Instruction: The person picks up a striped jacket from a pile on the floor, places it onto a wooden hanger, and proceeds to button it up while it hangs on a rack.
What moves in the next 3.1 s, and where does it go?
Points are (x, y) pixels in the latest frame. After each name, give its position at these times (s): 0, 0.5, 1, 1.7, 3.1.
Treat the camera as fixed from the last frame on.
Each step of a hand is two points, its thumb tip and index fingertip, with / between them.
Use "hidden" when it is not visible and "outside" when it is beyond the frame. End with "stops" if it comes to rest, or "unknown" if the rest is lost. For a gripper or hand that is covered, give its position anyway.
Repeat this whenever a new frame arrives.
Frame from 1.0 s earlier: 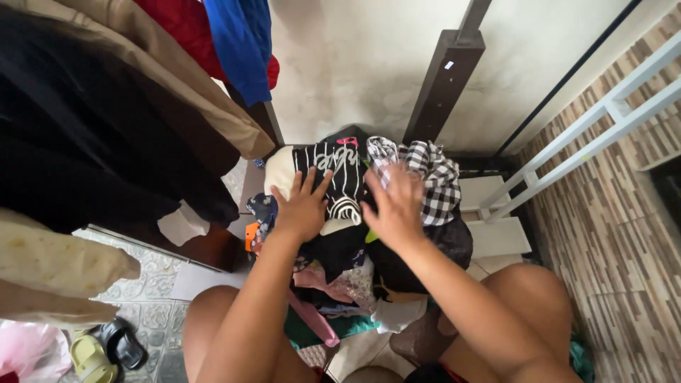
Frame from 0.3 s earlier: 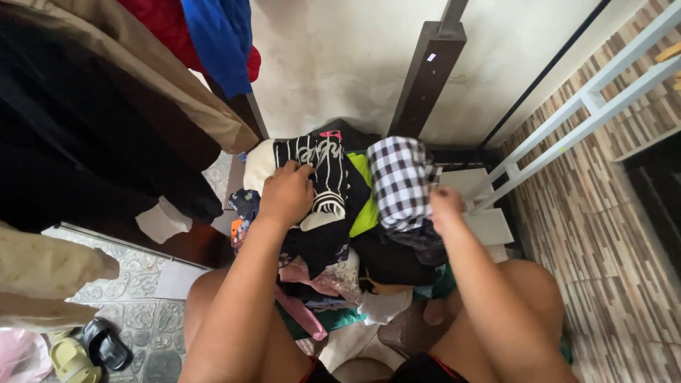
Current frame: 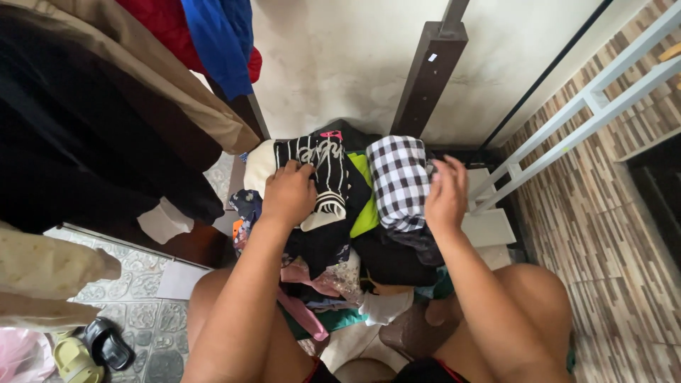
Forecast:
black and white striped jacket: (317, 173) (316, 172) (314, 177) (315, 165) (334, 205)
black and white checkered garment: (399, 182) (401, 182) (390, 192) (397, 198) (410, 199)
left hand: (310, 182)/(312, 173) (321, 170)/(309, 161) (352, 225)/(320, 166) (321, 188)/(314, 159) (344, 185)/(331, 155)
right hand: (441, 176)/(435, 163) (395, 192)/(410, 190) (405, 190)/(433, 188) (376, 202)/(389, 173) (349, 194)/(350, 165)

